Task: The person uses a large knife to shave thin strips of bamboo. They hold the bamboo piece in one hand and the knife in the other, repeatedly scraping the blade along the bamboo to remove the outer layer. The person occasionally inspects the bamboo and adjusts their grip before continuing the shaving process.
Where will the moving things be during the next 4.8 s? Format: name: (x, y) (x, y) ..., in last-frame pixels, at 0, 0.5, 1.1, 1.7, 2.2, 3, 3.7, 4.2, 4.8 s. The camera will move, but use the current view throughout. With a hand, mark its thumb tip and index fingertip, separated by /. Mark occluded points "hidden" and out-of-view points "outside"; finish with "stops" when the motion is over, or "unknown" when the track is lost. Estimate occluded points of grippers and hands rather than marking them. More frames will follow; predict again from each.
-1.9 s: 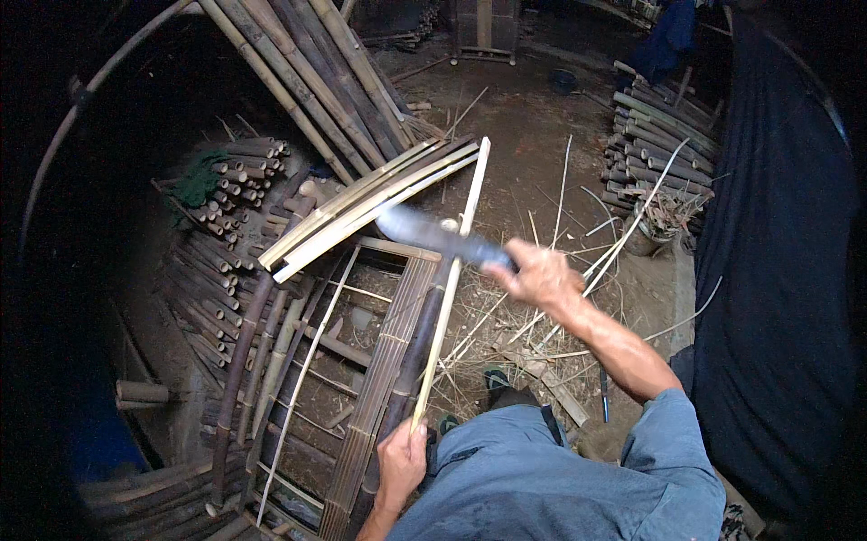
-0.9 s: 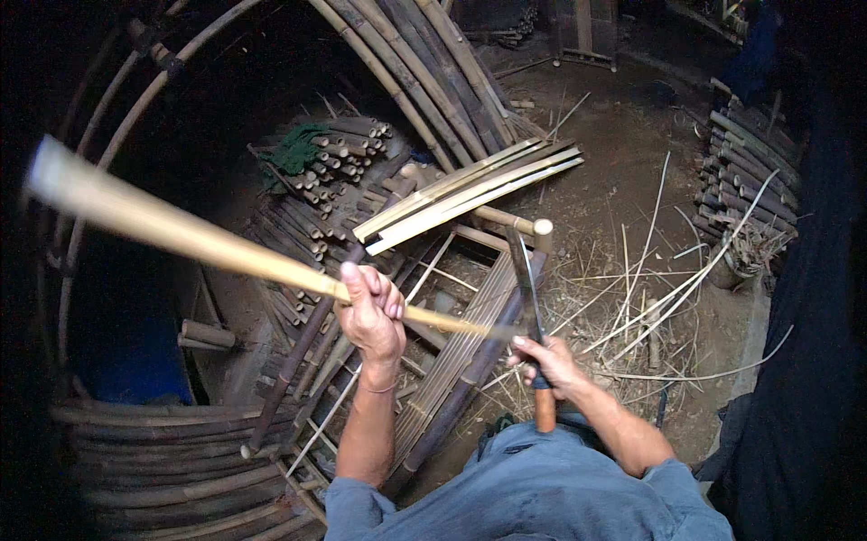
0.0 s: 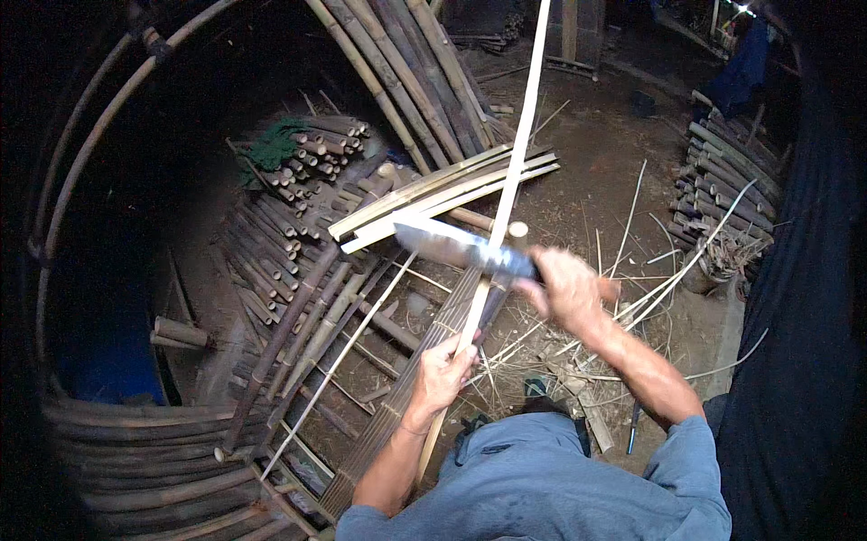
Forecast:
large knife with wooden handle: (499, 258) (537, 217) (596, 176) (544, 261) (602, 174) (552, 201) (550, 186) (545, 226) (704, 102)
long flat bamboo strip: (497, 241) (524, 248) (551, 242) (534, 243) (566, 244) (532, 241) (531, 241) (529, 253) (535, 304)
left hand: (475, 351)/(477, 338) (485, 429)/(472, 406) (448, 435)/(452, 428) (464, 412)/(470, 390) (448, 455)/(457, 445) (482, 379)/(490, 365) (477, 383)/(487, 379) (435, 440)/(441, 446) (418, 472)/(421, 475)
right hand: (511, 290)/(533, 261) (548, 237)/(572, 229) (586, 213)/(607, 209) (554, 281)/(578, 266) (586, 198)/(581, 202) (528, 223)/(532, 231) (565, 213)/(584, 214) (569, 229)/(589, 219) (701, 118)/(711, 137)

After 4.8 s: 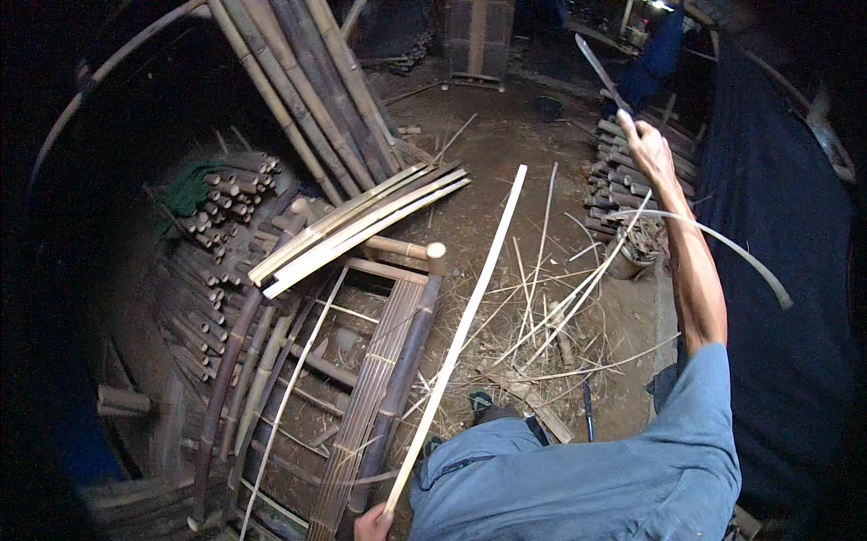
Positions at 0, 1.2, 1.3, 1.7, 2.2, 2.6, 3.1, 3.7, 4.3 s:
large knife with wooden handle: (620, 104) (544, 182) (563, 168) (628, 153) (491, 325) (482, 244) (364, 308) (371, 310) (375, 317)
long flat bamboo strip: (466, 322) (495, 286) (499, 296) (459, 295) (317, 382) (354, 425) (333, 439) stops
left hand: (390, 507)/(394, 508) (414, 488)/(413, 474) (405, 499)/(407, 490) (368, 496)/(372, 499) (295, 385)/(325, 379) (332, 432)/(342, 425) (319, 477)/(326, 476) stops
right hand: (618, 120)/(628, 137) (556, 201)/(573, 203) (570, 186)/(586, 191) (616, 153)/(623, 172) (482, 308)/(488, 324) (464, 247)/(467, 256) (356, 335)/(362, 335) (364, 341)/(368, 332) (363, 342)/(371, 338)

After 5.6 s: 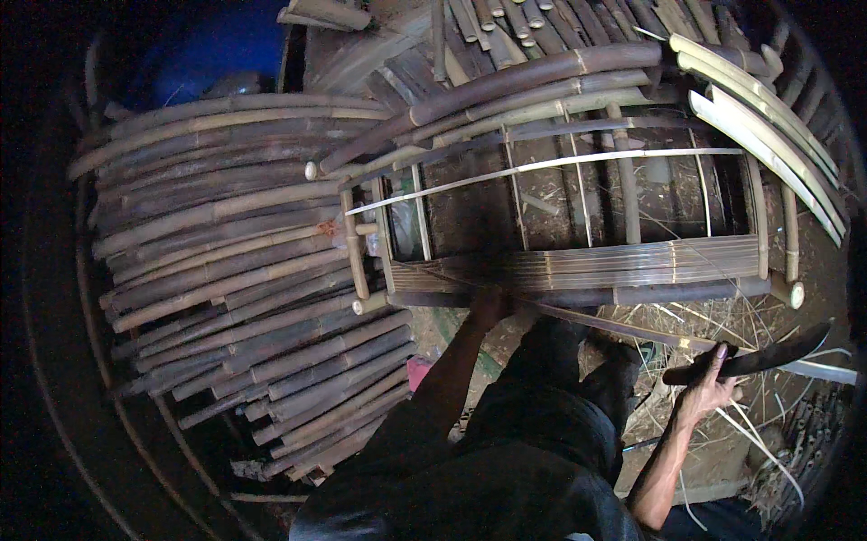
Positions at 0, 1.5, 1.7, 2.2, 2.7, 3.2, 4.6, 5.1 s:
large knife with wooden handle: (752, 361) (722, 255) (720, 258) (721, 257) (727, 261) (733, 437) (706, 348) (657, 425)
long flat bamboo strip: (583, 319) (642, 231) (641, 235) (640, 235) (635, 235) (636, 244) hidden hidden
long bamboo strip with nodes: (539, 165) (539, 165) (539, 165) (539, 165) (539, 165) (539, 165) (564, 164) (615, 259)
left hand: (502, 280)/(511, 286) (594, 239)/(583, 243) (596, 242)/(583, 248) (603, 241)/(586, 248) (606, 241)/(583, 249) (595, 253)/(584, 255) (567, 174)/(556, 160) (565, 292)/(561, 290)
right hand: (722, 347)/(718, 345) (710, 275)/(723, 254) (706, 278)/(722, 259) (709, 281)/(723, 261) (721, 278)/(738, 260) (717, 437)/(738, 429) (697, 364)/(710, 350) (640, 434)/(653, 435)

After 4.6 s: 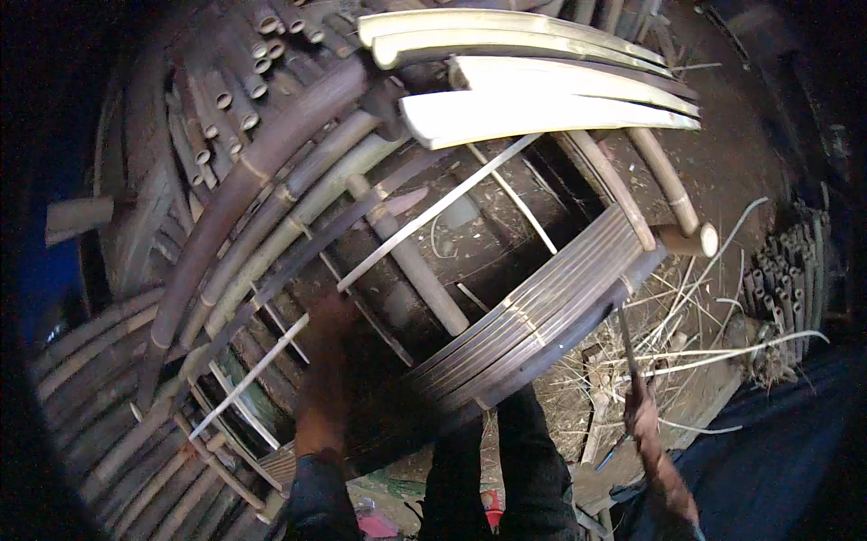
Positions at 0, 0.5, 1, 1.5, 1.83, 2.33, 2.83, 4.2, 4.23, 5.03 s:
large knife with wooden handle: (633, 372) (621, 491) (771, 510) hidden hidden hidden hidden hidden hidden hidden
long bamboo strip with nodes: (345, 283) (451, 419) (747, 487) (759, 522) hidden outside outside (730, 540) (723, 540) outside
left hand: (353, 296)/(334, 283) (404, 497)/(402, 487) outside unknown
right hand: (631, 395)/(639, 371) (607, 513)/(623, 498) (745, 539)/(757, 514) unknown

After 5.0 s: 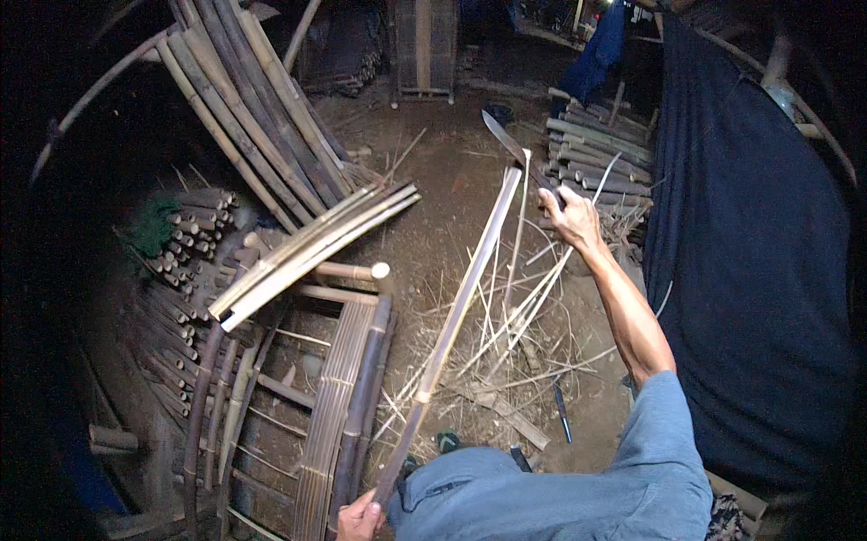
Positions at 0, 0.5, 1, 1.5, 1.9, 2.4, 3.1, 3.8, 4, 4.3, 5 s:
large knife with wooden handle: (536, 174) (575, 201) (400, 339) (444, 231) (382, 373) (460, 240) (525, 177) (601, 176) (473, 260) (388, 368) (440, 250)
long bamboo strip with nodes: (424, 394) (372, 361) (297, 373) (390, 325) (380, 333) (409, 325) (428, 313) (413, 311) (394, 320) (386, 331) (394, 310)
left hand: (377, 503)/(379, 486) (341, 461)/(337, 448) (349, 351)/(354, 336) (351, 427)/(360, 423) (374, 394)/(378, 404) (355, 468)/(357, 461) (328, 496)/(326, 495) (343, 484)/(329, 464) (383, 443)/(369, 409) (397, 418)/(390, 392) (314, 429)/(364, 417)
right hand: (533, 207)/(544, 212) (566, 208)/(578, 237) (385, 329)/(382, 342) (429, 250)/(443, 264) (394, 387)/(422, 372) (463, 269)/(489, 275) (532, 197)/(555, 204) (597, 185)/(619, 205) (491, 282)/(515, 283) (401, 383)/(429, 373) (456, 286)/(484, 266)

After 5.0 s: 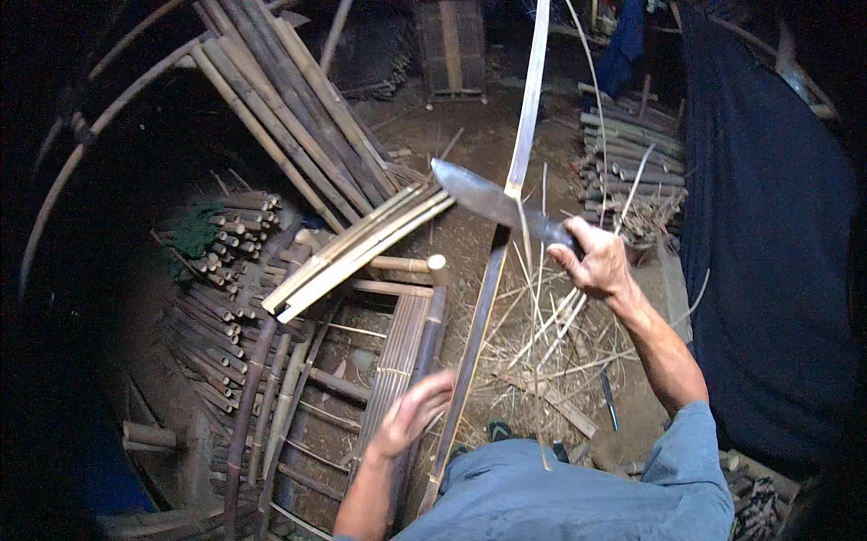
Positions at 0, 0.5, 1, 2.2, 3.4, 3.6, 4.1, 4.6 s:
large knife with wooden handle: (531, 222) (487, 289) (536, 183) (513, 220) (513, 240) (527, 226) (579, 154) (607, 274)
long bamboo strip with nodes: (490, 277) (490, 269) (489, 274) (486, 294) (482, 325) (483, 328) (492, 364) (354, 292)
left hand: (413, 393)/(459, 381) (470, 345)/(473, 323) (444, 432)/(447, 410) (470, 363)/(476, 350) (470, 380)/(467, 377) (471, 385)/(469, 380) (467, 439)/(463, 434) (365, 288)/(380, 311)
right hand: (548, 252)/(567, 237) (510, 293)/(532, 278) (557, 198)/(577, 197) (543, 222)/(563, 211) (521, 272)/(543, 269) (532, 259)/(552, 260) (594, 172)/(607, 183) (599, 264)/(602, 278)

